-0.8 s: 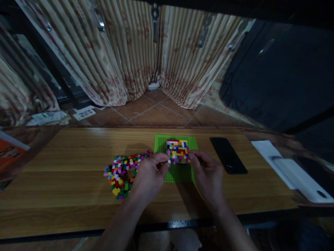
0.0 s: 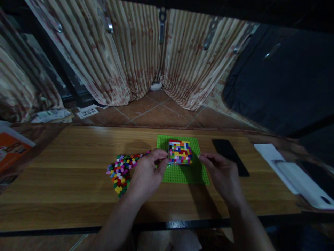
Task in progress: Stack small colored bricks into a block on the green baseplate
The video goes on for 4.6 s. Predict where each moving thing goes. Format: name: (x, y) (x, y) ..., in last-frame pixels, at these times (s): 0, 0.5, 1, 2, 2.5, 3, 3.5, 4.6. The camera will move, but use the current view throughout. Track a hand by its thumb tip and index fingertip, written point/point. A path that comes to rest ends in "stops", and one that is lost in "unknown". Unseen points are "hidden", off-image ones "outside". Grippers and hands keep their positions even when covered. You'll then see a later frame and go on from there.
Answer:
small white brick: (199, 157) (192, 160) (191, 160) hidden hidden hidden hidden hidden
small dark green brick: hidden hidden hidden hidden hidden (149, 166) (179, 162) (187, 161)
left hand: (168, 161)/(169, 157) (165, 159)/(168, 156) (162, 157)/(164, 154) (146, 151)/(147, 149) (141, 152)/(143, 151) (141, 165)/(147, 160) (141, 164)/(144, 167) (154, 157)/(156, 158)
right hand: (199, 158)/(198, 157) (191, 160)/(193, 161) (191, 160)/(193, 162) (202, 154)/(201, 155) (156, 172)/(150, 170) (154, 170)/(149, 171) (182, 167)/(179, 163) (190, 162)/(187, 163)

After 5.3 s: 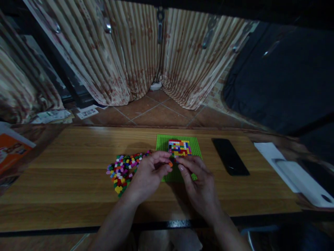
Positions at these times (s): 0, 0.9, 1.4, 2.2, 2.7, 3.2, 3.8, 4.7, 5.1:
small orange brick: (171, 165) (189, 160) (187, 160) (188, 160) hidden hidden hidden hidden hidden
small white brick: hidden hidden hidden hidden (150, 163) (149, 163) (159, 167) (183, 158) (182, 160)
left hand: (172, 167)/(172, 158) (171, 163)/(171, 159) (169, 162)/(170, 160) (162, 158)/(162, 155) (142, 148)/(142, 145) (137, 148)/(138, 145) (146, 155)/(149, 153) (150, 155)/(153, 155) (142, 154)/(146, 152)
right hand: (182, 168)/(176, 160) (191, 162)/(188, 159) (187, 161)/(186, 160) (186, 160)/(189, 157) (165, 173)/(160, 171) (151, 165)/(147, 163) (162, 169)/(160, 168) (186, 160)/(184, 160) (186, 161)/(184, 162)

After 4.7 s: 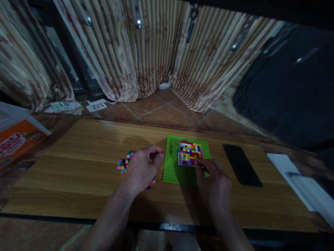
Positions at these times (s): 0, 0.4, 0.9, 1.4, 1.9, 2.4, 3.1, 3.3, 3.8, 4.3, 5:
small magenta brick: hidden hidden hidden (159, 158) (173, 159) (186, 166) (196, 163) (194, 163) (194, 163) (194, 164) hidden
left hand: (163, 154)/(165, 155) (154, 152)/(157, 151) (162, 157)/(165, 151) (158, 158)/(160, 159) (174, 158)/(178, 158) (189, 168)/(191, 159) (177, 157)/(177, 154) (177, 157)/(177, 153) (176, 157)/(176, 154) (174, 156)/(173, 153) (163, 152)/(164, 148)
right hand: (198, 164)/(195, 163) (198, 164)/(195, 166) (201, 166)/(196, 164) (202, 165)/(197, 163) (197, 167)/(191, 163) (190, 170)/(184, 166) (198, 164)/(196, 163) (196, 164)/(194, 163) (197, 162)/(195, 163) (198, 163)/(195, 164) (158, 185)/(154, 181)

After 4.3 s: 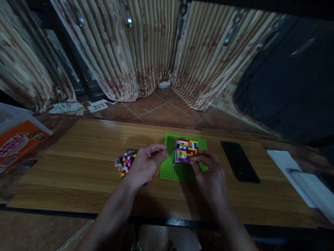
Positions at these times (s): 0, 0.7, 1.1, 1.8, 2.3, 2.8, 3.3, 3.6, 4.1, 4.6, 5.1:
small pink brick: hidden hidden (150, 177) (169, 162) (171, 160) (181, 158) (186, 159) (187, 160) (187, 160) (187, 160) hidden
left hand: (169, 153)/(169, 151) (158, 149)/(159, 145) (157, 149)/(158, 145) (169, 162)/(171, 160) (173, 162)/(173, 156) (174, 163)/(174, 155) (178, 169)/(181, 162) (186, 179)/(190, 162) (187, 179)/(191, 161) (188, 178)/(191, 161) (160, 152)/(161, 145)
right hand: (193, 159)/(191, 161) (154, 181)/(150, 178) (153, 178)/(149, 179) (170, 165)/(168, 164) (173, 165)/(170, 161) (186, 160)/(183, 158) (188, 161)/(187, 160) (191, 159)/(190, 159) (192, 156)/(192, 158) (190, 157)/(190, 159) (180, 164)/(177, 163)

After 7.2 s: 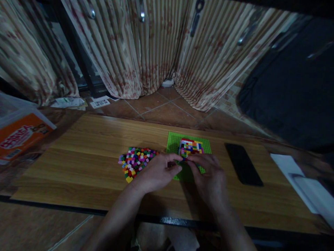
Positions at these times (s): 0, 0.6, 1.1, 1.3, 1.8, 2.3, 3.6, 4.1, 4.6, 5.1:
small yellow brick: hidden hidden hidden hidden hidden hidden (156, 167) (176, 159) (187, 159) (187, 157)
left hand: (181, 168)/(184, 160) (188, 175)/(191, 162) (189, 175)/(191, 162) (189, 175)/(192, 162) (184, 170)/(187, 158) (159, 147)/(159, 141) (158, 149)/(159, 143) (164, 153)/(166, 148) (181, 170)/(185, 160) (186, 175)/(190, 160)
right hand: (191, 162)/(188, 160) (194, 161)/(191, 158) (193, 161)/(189, 160) (194, 161)/(189, 159) (195, 163)/(189, 160) (174, 169)/(167, 165) (158, 168)/(154, 170) (179, 164)/(175, 160) (190, 161)/(188, 158) (192, 159)/(191, 157)

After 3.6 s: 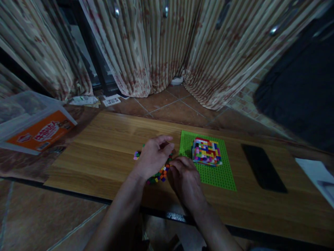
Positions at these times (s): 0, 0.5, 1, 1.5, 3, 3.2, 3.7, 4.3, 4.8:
small yellow brick: (170, 165) (192, 158) (202, 158) (203, 156) hidden hidden hidden hidden hidden
small red brick: hidden hidden hidden hidden hidden hidden (168, 166) (197, 153) (197, 153)
left hand: (173, 146)/(174, 140) (179, 151)/(181, 146) (197, 168)/(201, 159) (202, 174)/(206, 159) (171, 143)/(171, 137) (170, 144)/(171, 138) (171, 146)/(172, 140) (187, 161)/(190, 155) (197, 170)/(202, 160)
right hand: (172, 166)/(168, 167) (195, 163)/(190, 158) (206, 161)/(203, 157) (208, 159)/(206, 157) (183, 168)/(177, 166) (172, 169)/(166, 166) (171, 168)/(167, 169) (200, 160)/(195, 155) (203, 159)/(196, 154)

